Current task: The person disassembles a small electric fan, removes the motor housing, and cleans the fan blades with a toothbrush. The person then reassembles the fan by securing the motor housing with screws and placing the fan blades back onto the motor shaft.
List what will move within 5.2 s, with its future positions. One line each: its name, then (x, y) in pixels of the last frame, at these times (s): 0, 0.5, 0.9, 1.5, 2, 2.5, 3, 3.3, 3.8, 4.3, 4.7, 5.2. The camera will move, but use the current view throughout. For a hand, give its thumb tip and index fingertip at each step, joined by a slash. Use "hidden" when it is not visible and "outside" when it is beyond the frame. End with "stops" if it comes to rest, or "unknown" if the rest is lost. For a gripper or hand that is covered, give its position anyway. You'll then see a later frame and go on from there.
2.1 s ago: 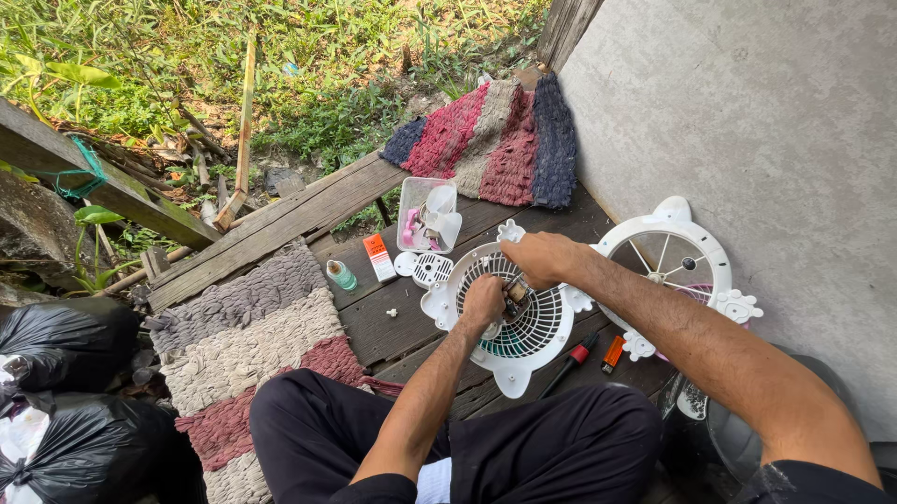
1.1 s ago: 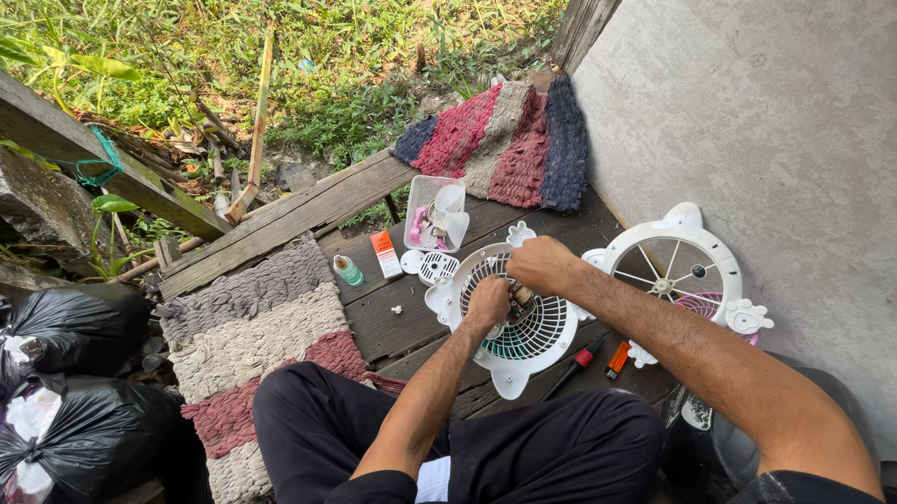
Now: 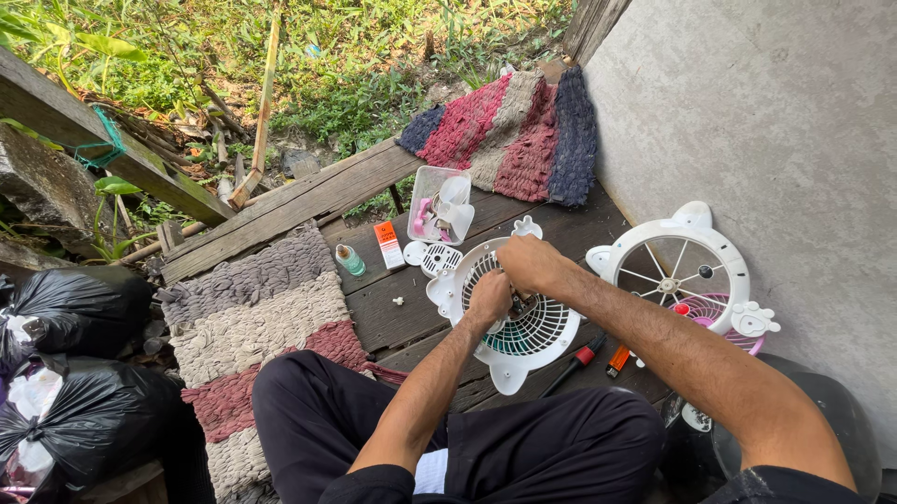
long red-handled screwdriver: hidden hidden hidden hidden hidden (543, 280) hidden hidden hidden (525, 275) (522, 291) (455, 355)
left hand: (503, 291)/(509, 285) (510, 290)/(507, 291) (511, 289)/(513, 288) (510, 296)/(514, 278) (508, 297)/(511, 280) (513, 294)/(512, 278) (514, 295)/(515, 277) (514, 294)/(514, 276) (513, 294)/(512, 275) (512, 296)/(511, 280) (513, 304)/(506, 279) (491, 293)/(489, 277)
right hand: (525, 280)/(515, 267) (526, 278)/(522, 274) (522, 277)/(521, 262) (529, 275)/(528, 265) (523, 270)/(530, 270) (539, 250)/(536, 247) (535, 258)/(536, 250) (531, 254)/(528, 253) (524, 254)/(523, 240) (529, 250)/(527, 235) (530, 245)/(526, 235) (534, 256)/(543, 244)

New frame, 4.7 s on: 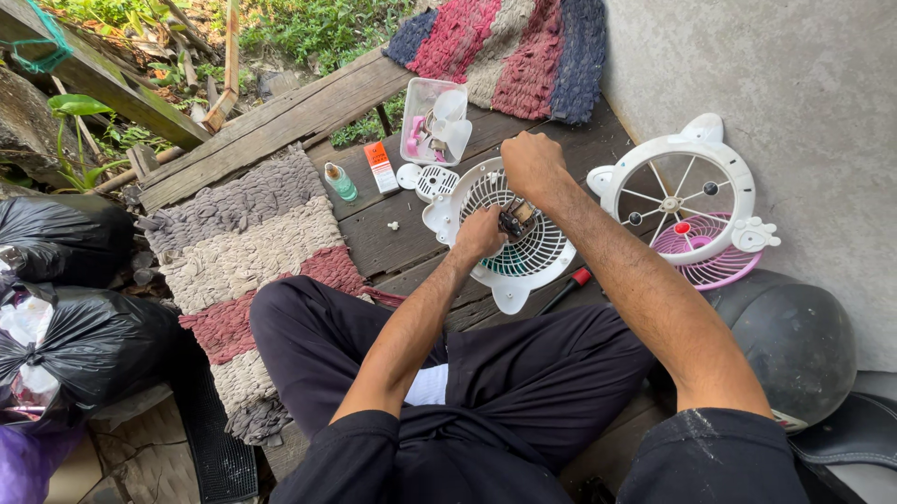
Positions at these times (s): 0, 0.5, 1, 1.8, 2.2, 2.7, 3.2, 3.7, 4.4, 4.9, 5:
white slotted motor cover: (432, 182) (432, 182) (432, 182) (432, 182) (432, 182) (432, 182) (434, 179) (437, 185) (408, 212) stops
long red-handled screwdriver: (514, 203) (427, 281) (240, 266) (151, 205) (140, 188) (121, 166) stops
left hand: (504, 238)/(497, 213) (481, 226)/(479, 209) (395, 213)/(390, 202) (389, 235)/(384, 224) (392, 236)/(386, 221) (395, 233)/(387, 221) (397, 233)/(389, 220) (393, 226)/(387, 218) (385, 212)/(392, 210) stops
right hand: (522, 174)/(518, 164) (526, 185)/(536, 171) (463, 192)/(466, 184) (404, 233)/(404, 218) (406, 238)/(403, 216) (424, 212)/(425, 181) (436, 205)/(448, 161) (435, 212)/(459, 171) (415, 235)/(417, 189) stops

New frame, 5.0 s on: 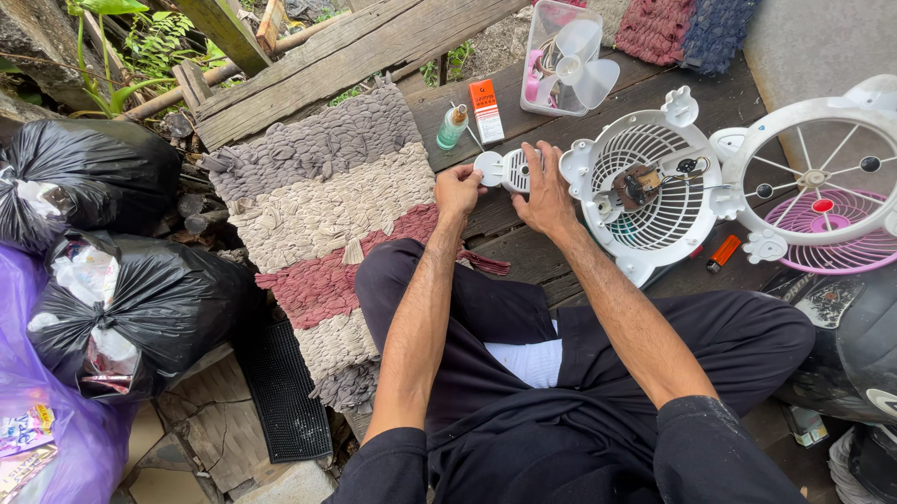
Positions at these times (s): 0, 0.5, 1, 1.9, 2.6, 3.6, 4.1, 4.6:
white slotted motor cover: (512, 171) (515, 170) (532, 171) (511, 157) (493, 163) (511, 141) stops
left hand: (478, 171)/(479, 169) (478, 169)/(482, 171) (478, 169)/(481, 171) (470, 171)/(465, 165) (476, 166)/(468, 162) (477, 157)/(469, 150) (474, 155)/(465, 150) (469, 153)/(461, 148)
right hand: (517, 198)/(527, 146) (488, 184)/(489, 178) (486, 181)/(492, 176) (493, 199)/(496, 196) (484, 162)/(488, 157) (501, 183)/(505, 181) (497, 174)/(498, 173) (506, 177)/(507, 173)

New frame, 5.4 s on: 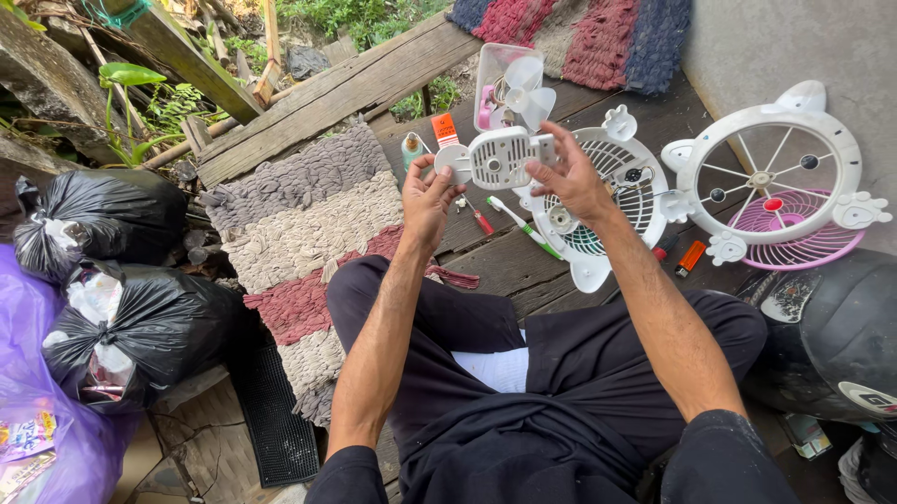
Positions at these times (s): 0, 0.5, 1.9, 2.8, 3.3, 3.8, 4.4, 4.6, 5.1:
white slotted motor cover: (498, 158) (558, 169) (599, 157) (582, 170) (579, 158) (582, 180) (589, 186) stops
left hand: (444, 169)/(438, 160) (471, 130)/(529, 124) (590, 195)/(579, 134) (583, 203)/(556, 154) (586, 197)/(551, 152) (573, 212)/(561, 164) (582, 218)/(570, 170) (577, 219)/(568, 174) (577, 220)/(565, 178)
right hand: (532, 163)/(544, 128) (594, 163)/(576, 167) (646, 159)/(650, 143) (621, 168)/(625, 159) (624, 158)/(628, 165) (627, 160)/(614, 165) (623, 162)/(608, 170) (624, 165)/(609, 174) (614, 171)/(610, 163)

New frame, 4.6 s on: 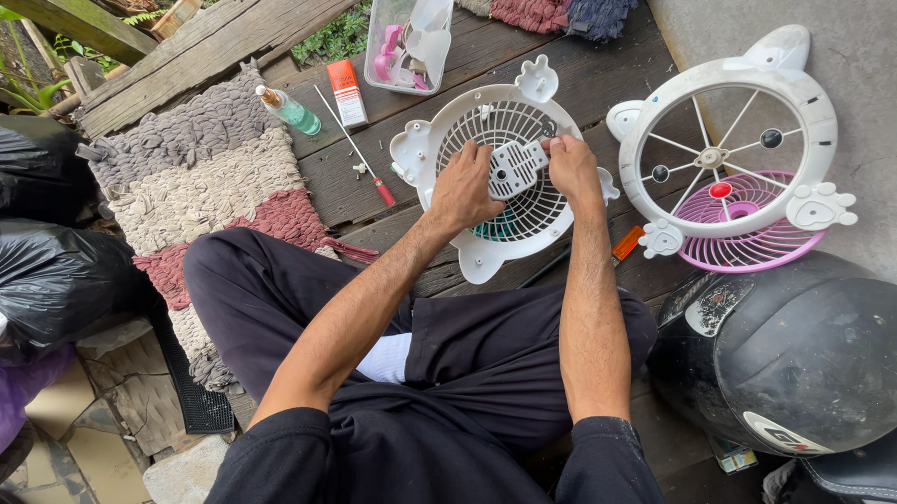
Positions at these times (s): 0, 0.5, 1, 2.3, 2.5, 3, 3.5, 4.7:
left hand: (494, 206)/(486, 151) (498, 206)/(487, 155) (501, 206)/(487, 162) (510, 205)/(497, 148) (510, 208)/(496, 152) (472, 209)/(485, 156) (468, 193)/(468, 174) (468, 162)/(472, 149)
right hand: (556, 141)/(545, 150) (544, 148)/(546, 137) (555, 139)/(555, 132) (553, 142)/(558, 130) (547, 140)/(550, 127) (512, 187)/(502, 144) (513, 187)/(502, 143) (507, 196)/(521, 136)

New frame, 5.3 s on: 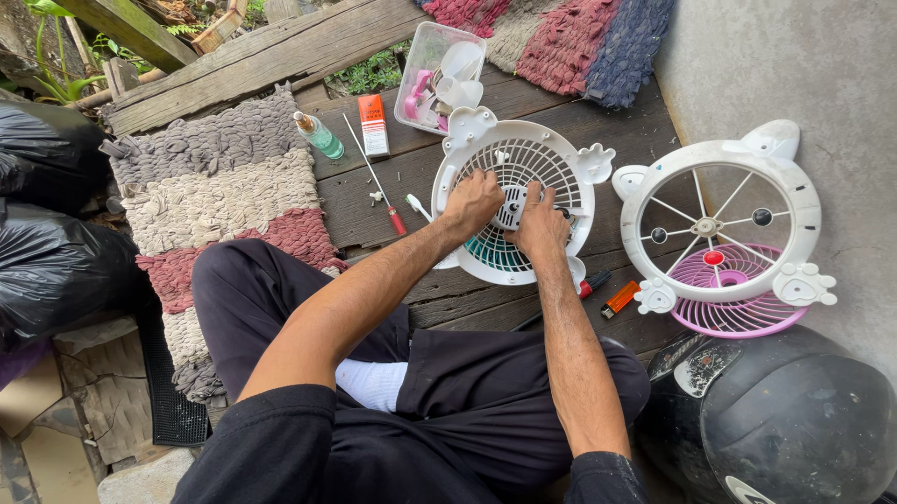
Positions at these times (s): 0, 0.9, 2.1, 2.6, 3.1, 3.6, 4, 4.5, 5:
white slotted motor cover: (512, 206) (513, 208) (518, 218) (519, 213) (529, 217) stops
left hand: (484, 200)/(483, 192) (488, 202)/(489, 187) (508, 239)/(516, 194) (507, 239)/(518, 190) (500, 232)/(515, 190) (496, 224)/(515, 183) (492, 222)/(511, 186) (497, 228)/(517, 187) (494, 232)/(512, 186)
right hand: (505, 239)/(532, 184) (505, 239)/(532, 189) (509, 242)/(534, 191) (512, 244)/(537, 188) (566, 223)/(578, 181) (551, 217)/(554, 183) (526, 233)/(535, 188) (525, 218)/(543, 195) (524, 219)/(539, 193)

